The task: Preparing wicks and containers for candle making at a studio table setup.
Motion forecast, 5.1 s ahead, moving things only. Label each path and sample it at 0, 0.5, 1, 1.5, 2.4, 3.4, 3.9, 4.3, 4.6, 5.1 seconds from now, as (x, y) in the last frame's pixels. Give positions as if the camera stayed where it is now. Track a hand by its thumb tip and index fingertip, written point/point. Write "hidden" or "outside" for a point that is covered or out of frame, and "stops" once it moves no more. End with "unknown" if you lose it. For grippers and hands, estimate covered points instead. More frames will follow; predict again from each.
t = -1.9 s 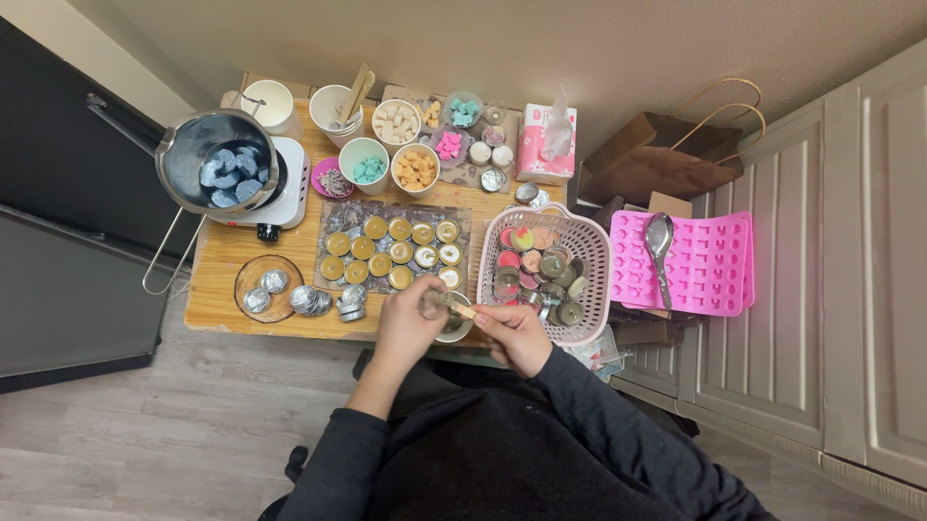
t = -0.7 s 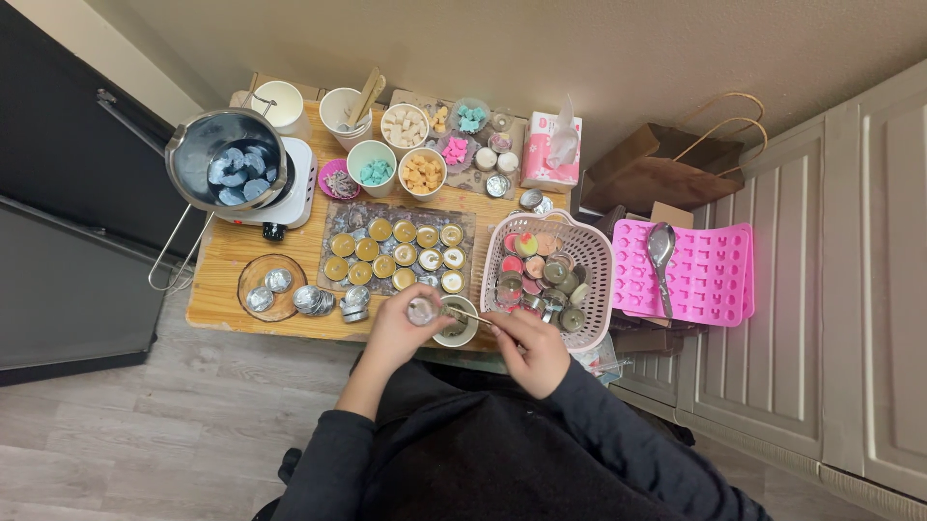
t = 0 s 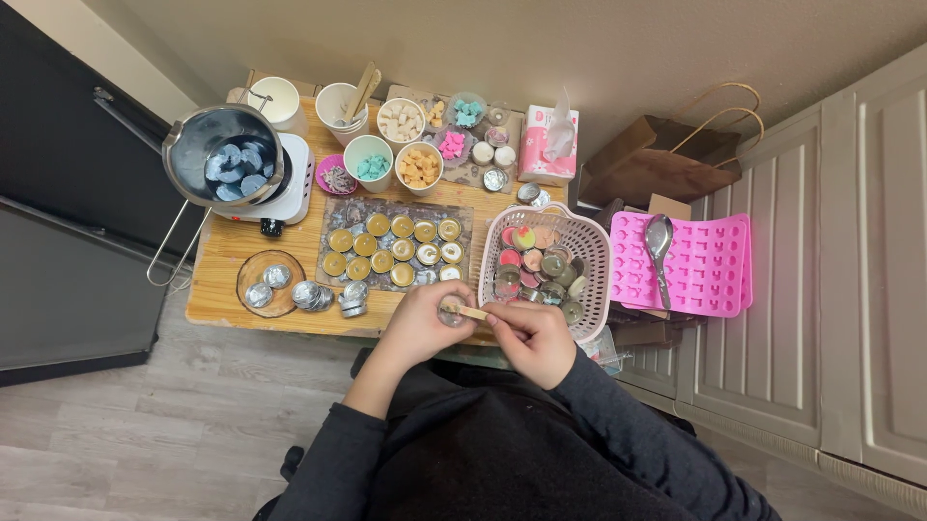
wooden craft stick: (468, 311) (477, 307) (477, 324) (486, 309) (480, 319) (479, 312) (453, 312) (451, 320) (461, 326) (463, 332)
clear plastic tealight cup: (452, 310) (458, 317) (459, 326) (458, 319) (458, 319) (416, 312) (413, 314) stops
left hand: (473, 323)/(470, 307) (466, 340)/(469, 316) (453, 333)/(462, 319) (457, 328)/(468, 311) (453, 318)/(460, 304) (446, 319)/(434, 303) (436, 322)/(426, 299) (432, 322)/(425, 301) (430, 324)/(423, 303) (426, 327)/(421, 306)
right hand: (495, 321)/(484, 311) (506, 322)/(492, 304) (504, 335)/(487, 327) (517, 313)/(499, 308) (507, 333)/(490, 316) (505, 313)/(488, 314) (486, 344)/(462, 309) (473, 352)/(458, 315) (488, 349)/(472, 320) (504, 350)/(477, 324)

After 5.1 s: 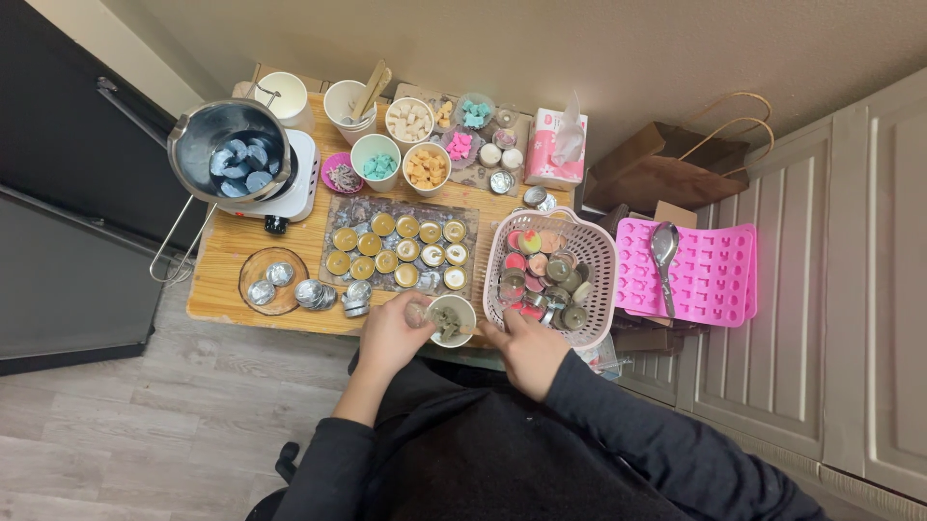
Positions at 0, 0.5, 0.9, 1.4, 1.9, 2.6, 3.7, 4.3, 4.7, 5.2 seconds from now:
wooden craft stick: (469, 331) (479, 315) (479, 318) (495, 321) (488, 320) (468, 312) (473, 316) (494, 307) (481, 324) (497, 296)
clear plastic tealight cup: (416, 314) (424, 307) (429, 309) (429, 310) (426, 315) (448, 321) (453, 323) (459, 322) (454, 318) (447, 312)
left hand: (432, 325)/(427, 303) (441, 319)/(437, 297) (445, 321)/(442, 298) (443, 325)/(441, 302) (440, 330)/(439, 308) (477, 334)/(462, 308) (455, 321)/(470, 304) (458, 313)/(472, 283) (462, 320)/(468, 285) (464, 317)/(470, 276)
right hand: (510, 351)/(484, 324) (506, 323)/(493, 314) (509, 341)/(489, 314) (518, 330)/(500, 310) (514, 333)/(497, 318) (506, 329)/(491, 309) (516, 341)/(497, 319) (523, 311)/(513, 299) (499, 341)/(495, 336) (538, 289)/(518, 291)

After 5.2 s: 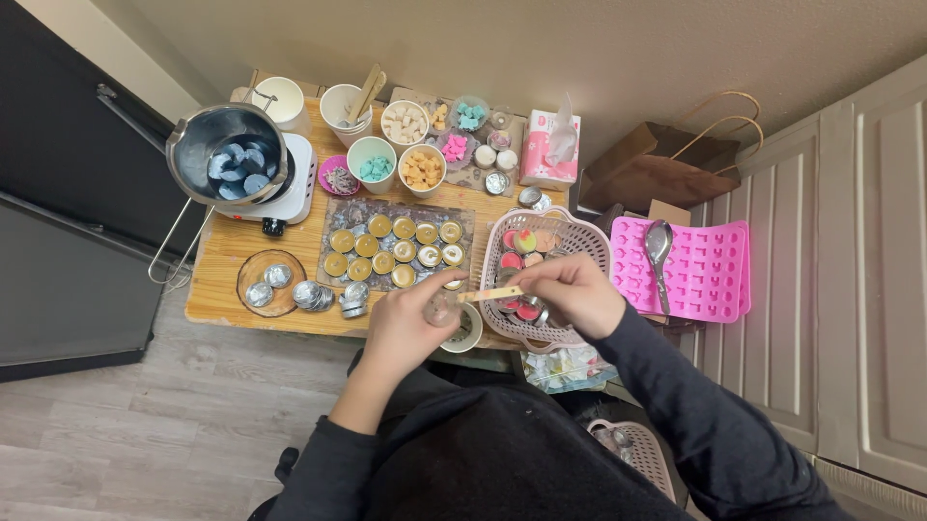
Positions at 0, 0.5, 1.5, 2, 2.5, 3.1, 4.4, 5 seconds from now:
wooden craft stick: (491, 294) (516, 291) (467, 333) (488, 324) (537, 310) (571, 278) (546, 284) (507, 328)
clear plastic tealight cup: (442, 310) (436, 317) (434, 330) (450, 322) (492, 290) (530, 291) (543, 291) (543, 291)
grey-green tealight candle: hidden hidden hidden (517, 291) (517, 291) (517, 291) (485, 311) (488, 312)
white paper cup with grey-green wax scraps: (459, 329) (459, 329) (462, 323) (518, 307) stops
left hand: (458, 314)/(464, 274) (458, 338)/(442, 303) (438, 350)/(445, 317) (472, 346)/(445, 320) (501, 307)/(473, 276) (517, 332)/(522, 293) (509, 334)/(498, 307) (502, 333)/(498, 314)
right hand: (531, 286)/(511, 289) (548, 294)/(536, 292) (493, 355)/(478, 331) (515, 339)/(506, 323) (562, 325)/(557, 321) (554, 305)/(575, 303) (534, 300)/(527, 301) (518, 352)/(510, 341)

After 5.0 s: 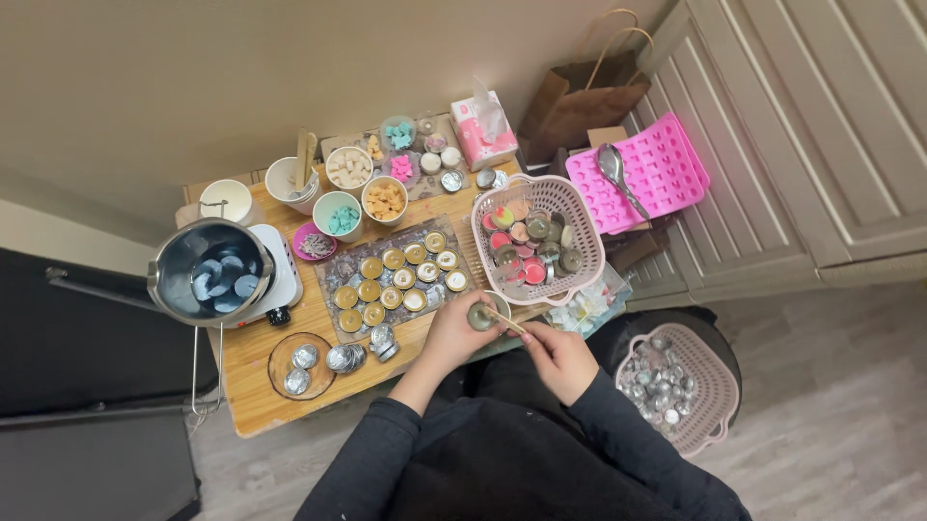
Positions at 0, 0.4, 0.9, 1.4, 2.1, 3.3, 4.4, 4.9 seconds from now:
wooden craft stick: (504, 321) (501, 336) (501, 335) (496, 343) (497, 347) (489, 342) (482, 324) (500, 339)
left hand: (502, 327)/(490, 312) (503, 338)/(498, 319) (498, 335)/(495, 319) (495, 336)/(496, 321) (497, 343)/(495, 331) (493, 341)/(492, 328) (488, 333)/(485, 320) (489, 329)/(493, 316)
right hand: (524, 337)/(513, 331) (517, 348)/(517, 346) (515, 349)/(515, 343) (505, 352)/(510, 359) (503, 354)/(504, 359) (493, 348)/(497, 357) (490, 337)/(490, 339) (528, 314)/(504, 336)

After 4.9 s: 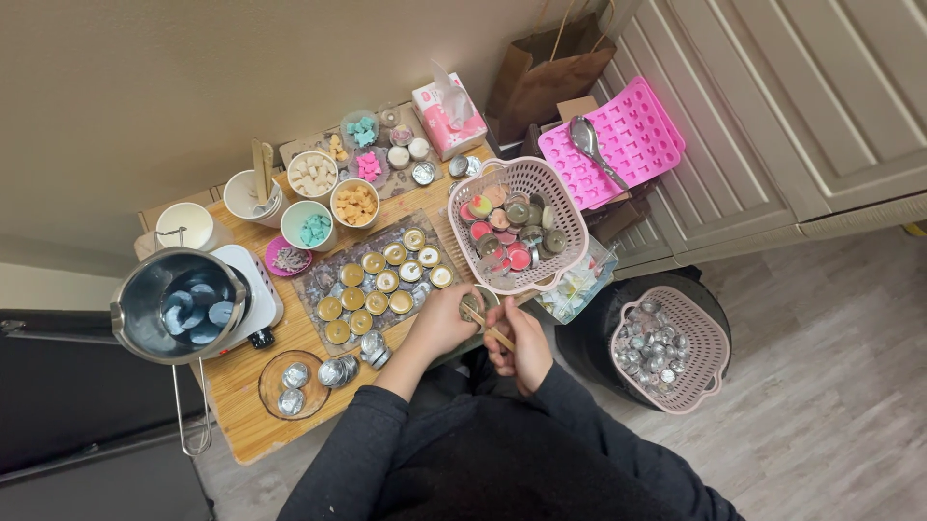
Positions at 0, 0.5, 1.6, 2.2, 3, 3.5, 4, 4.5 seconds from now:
left hand: (476, 319)/(478, 305) (483, 325)/(481, 310) (482, 317)/(478, 303) (469, 330)/(472, 312) (462, 333)/(456, 324) (468, 336)/(459, 321) stops
right hand: (512, 298)/(491, 323) (525, 303)/(496, 337) (489, 323)/(489, 316) (490, 339)/(492, 343) (474, 341)/(484, 350) (476, 344)/(482, 349) (476, 338)/(483, 345) (480, 336)/(483, 341)

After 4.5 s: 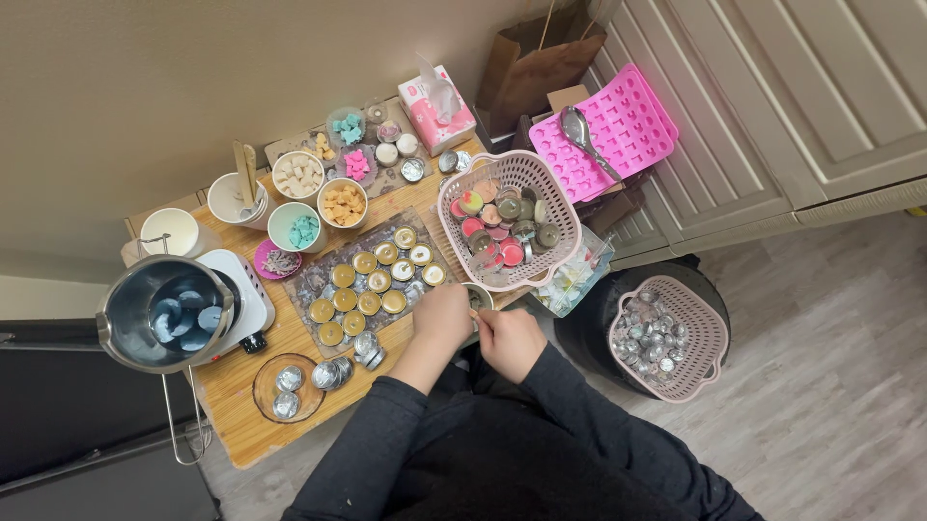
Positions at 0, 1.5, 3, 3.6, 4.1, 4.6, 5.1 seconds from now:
right hand: (477, 321)/(481, 327) (492, 313)/(489, 309) (484, 327)/(486, 334) (475, 331)/(476, 336) (470, 330)/(476, 336) (476, 323)/(478, 328) (486, 311)/(484, 310)

